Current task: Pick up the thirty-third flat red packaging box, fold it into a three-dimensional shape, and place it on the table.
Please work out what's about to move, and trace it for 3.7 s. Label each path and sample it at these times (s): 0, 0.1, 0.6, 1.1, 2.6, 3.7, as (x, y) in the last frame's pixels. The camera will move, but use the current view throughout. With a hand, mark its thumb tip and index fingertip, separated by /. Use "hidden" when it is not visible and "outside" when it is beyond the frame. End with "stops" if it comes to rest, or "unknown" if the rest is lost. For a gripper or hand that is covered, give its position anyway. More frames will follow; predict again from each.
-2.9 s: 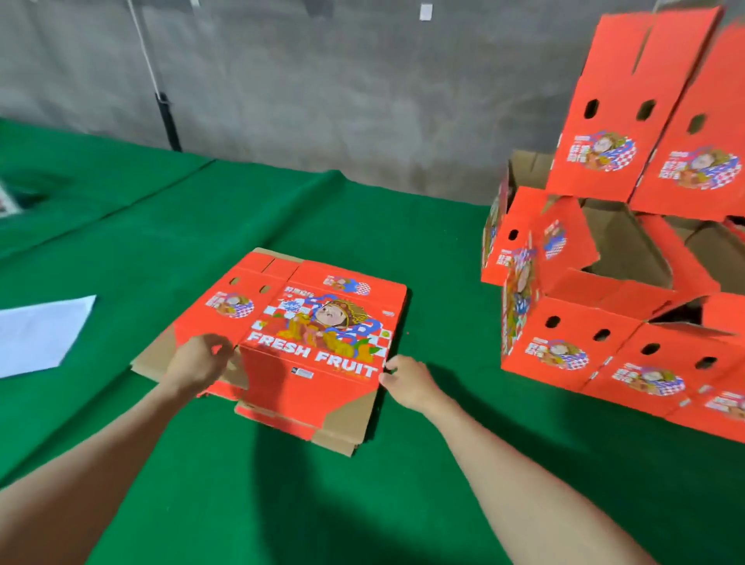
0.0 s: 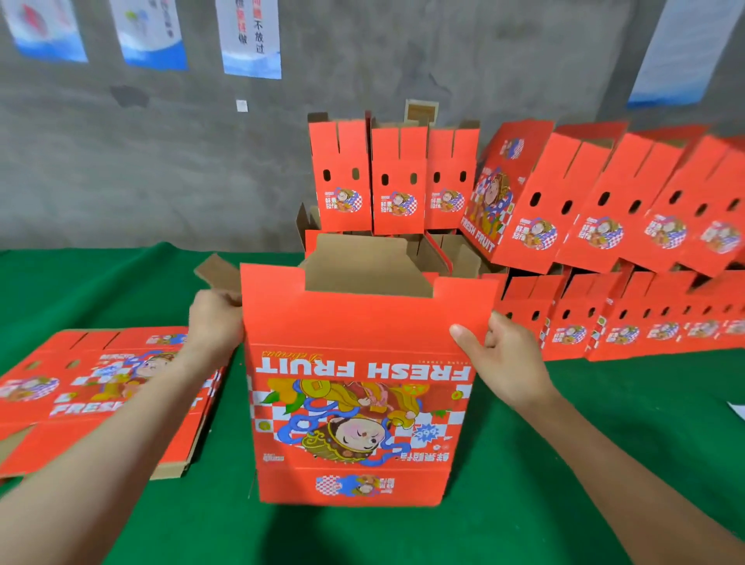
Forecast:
red fresh fruit cardboard box: (361, 384) (366, 390) (369, 399) (368, 396) (371, 385) (375, 385)
left hand: (260, 310)/(256, 317) (254, 329)/(260, 318) (286, 338)/(264, 321) (285, 345)/(274, 297) (317, 332)/(313, 285) (350, 354)/(323, 314)
right hand: (453, 323)/(490, 348) (463, 320)/(496, 356) (450, 341)/(484, 367) (432, 346)/(389, 303) (423, 331)/(419, 340) (404, 344)/(419, 304)

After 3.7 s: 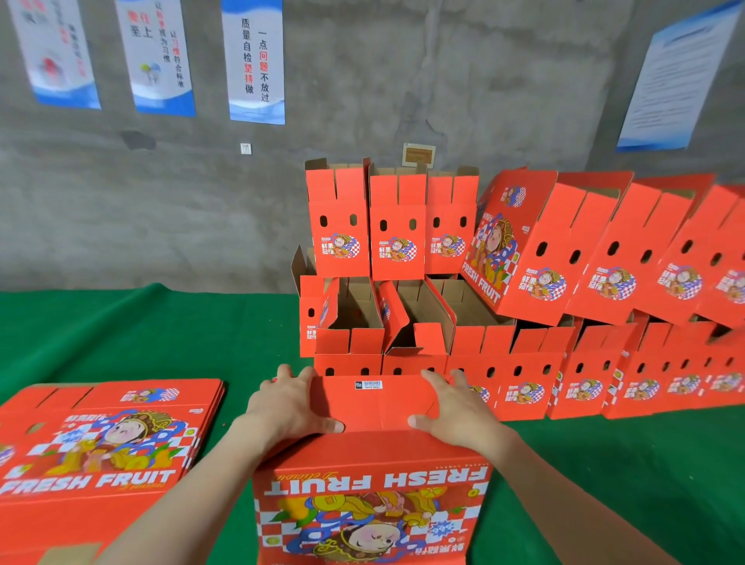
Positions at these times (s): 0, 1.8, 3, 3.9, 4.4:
red fresh fruit cardboard box: (372, 466) (347, 358) (475, 243) (475, 254) (476, 246)
left hand: (344, 429)/(314, 377) (193, 395)/(225, 377) (405, 299)/(412, 274) (401, 294)/(408, 285) (241, 330)/(255, 326)
right hand: (405, 416)/(421, 366) (464, 400)/(457, 291) (477, 272)/(478, 233) (444, 290)/(439, 271) (322, 309)/(316, 301)

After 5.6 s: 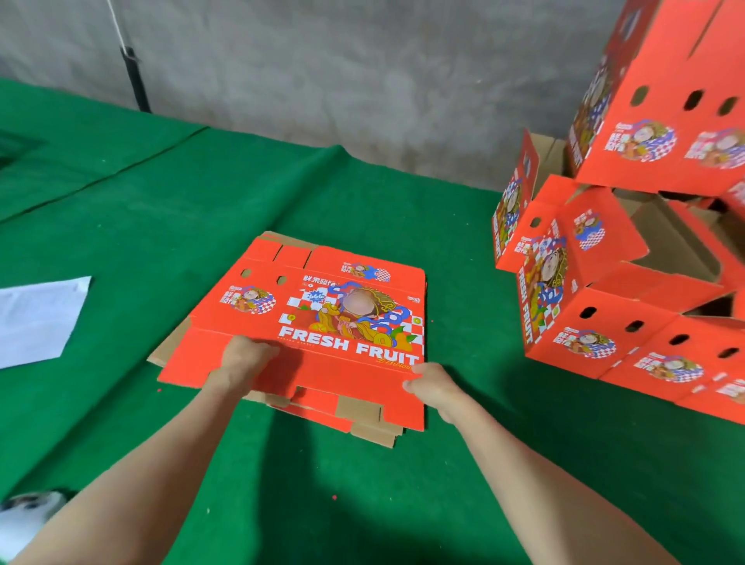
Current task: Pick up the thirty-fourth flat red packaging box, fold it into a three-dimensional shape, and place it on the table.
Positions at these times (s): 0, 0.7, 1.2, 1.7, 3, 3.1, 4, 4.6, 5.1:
red fresh fruit cardboard box: (314, 326) (371, 313) (600, 405) (684, 447) outside outside (691, 458) (689, 456) (681, 465)
left hand: (273, 353)/(269, 349) (368, 200)/(377, 204) outside outside outside/(689, 424) outside/(695, 412) (674, 401)/(680, 302) (686, 374)/outside (713, 367)/(730, 374)
right hand: (407, 385)/(403, 375) (470, 303)/(450, 273) (697, 331)/(697, 334) outside outside outside outside outside outside

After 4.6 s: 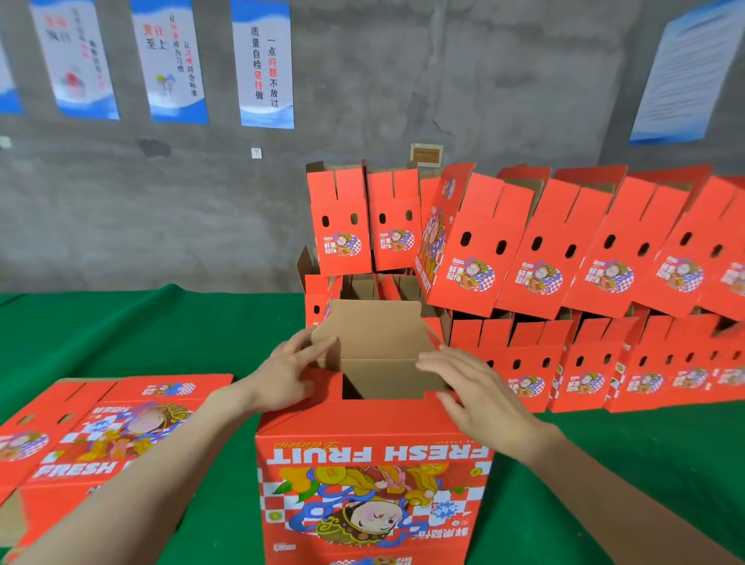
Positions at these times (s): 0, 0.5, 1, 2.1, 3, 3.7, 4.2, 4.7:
red fresh fruit cardboard box: (375, 448) (371, 458) (373, 472) (360, 464) (362, 313) (399, 247) (409, 260) (410, 257)
left hand: (308, 385)/(336, 336) (305, 375)/(323, 376) (345, 415)/(337, 355) (292, 376)/(280, 385) (229, 336)/(200, 318) (355, 293)/(357, 271) (366, 307)/(368, 278) (348, 317)/(348, 297)
right hand: (438, 394)/(413, 362) (445, 359)/(443, 354) (425, 402)/(432, 361) (464, 434)/(458, 454) (427, 401)/(453, 326) (387, 281)/(382, 248) (394, 283)/(394, 248) (373, 298)/(363, 264)

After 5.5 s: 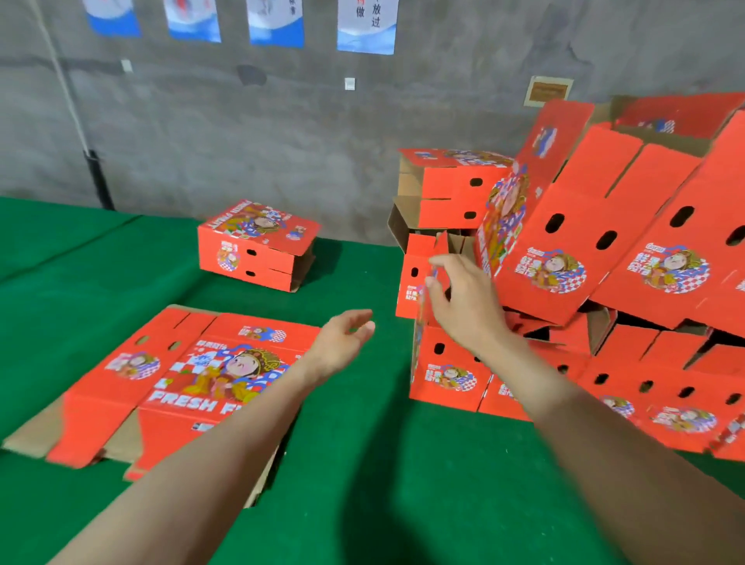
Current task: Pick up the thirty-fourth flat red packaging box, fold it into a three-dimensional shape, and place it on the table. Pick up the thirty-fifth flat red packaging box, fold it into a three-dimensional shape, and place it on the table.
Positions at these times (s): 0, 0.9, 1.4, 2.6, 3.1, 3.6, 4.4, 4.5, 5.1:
red fresh fruit cardboard box: (180, 384) (211, 394) (223, 372) (427, 435) (448, 455) (447, 447) (469, 473) (473, 472) (475, 481)
left hand: (370, 325)/(369, 313) (170, 434)/(198, 419) (170, 435)/(173, 391) (429, 349)/(407, 353) unknown
right hand: (432, 280)/(433, 262) (304, 438)/(304, 443) (333, 388)/(331, 388) (519, 389)/(512, 377) (588, 438)/(605, 459) (673, 480)/(681, 506) (626, 435)/(624, 454) (619, 446)/(639, 412) (632, 457)/(563, 359)

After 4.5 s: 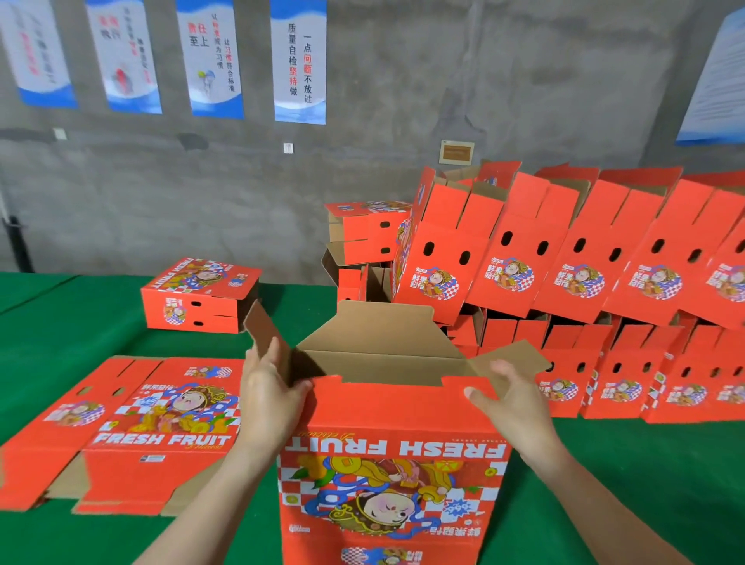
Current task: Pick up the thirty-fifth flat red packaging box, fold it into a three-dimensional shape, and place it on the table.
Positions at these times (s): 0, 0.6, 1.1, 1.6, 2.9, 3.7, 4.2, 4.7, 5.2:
red fresh fruit cardboard box: (390, 443) (390, 445) (388, 441) (388, 443) (388, 452) (383, 466) (356, 404) (335, 322) (316, 350)
left hand: (307, 385)/(285, 343) (346, 387)/(348, 333) (337, 382)/(345, 322) (326, 366)/(345, 368) (357, 387)/(349, 343) (313, 376)/(300, 382) (233, 377)/(245, 359) (272, 386)/(261, 356) (260, 366)/(269, 353)
right hand: (464, 384)/(479, 364) (475, 392)/(431, 336) (451, 392)/(436, 332) (461, 360)/(455, 357) (432, 390)/(444, 354) (474, 439)/(468, 448) (446, 457)/(458, 377) (359, 413)/(370, 367) (319, 385)/(294, 348)

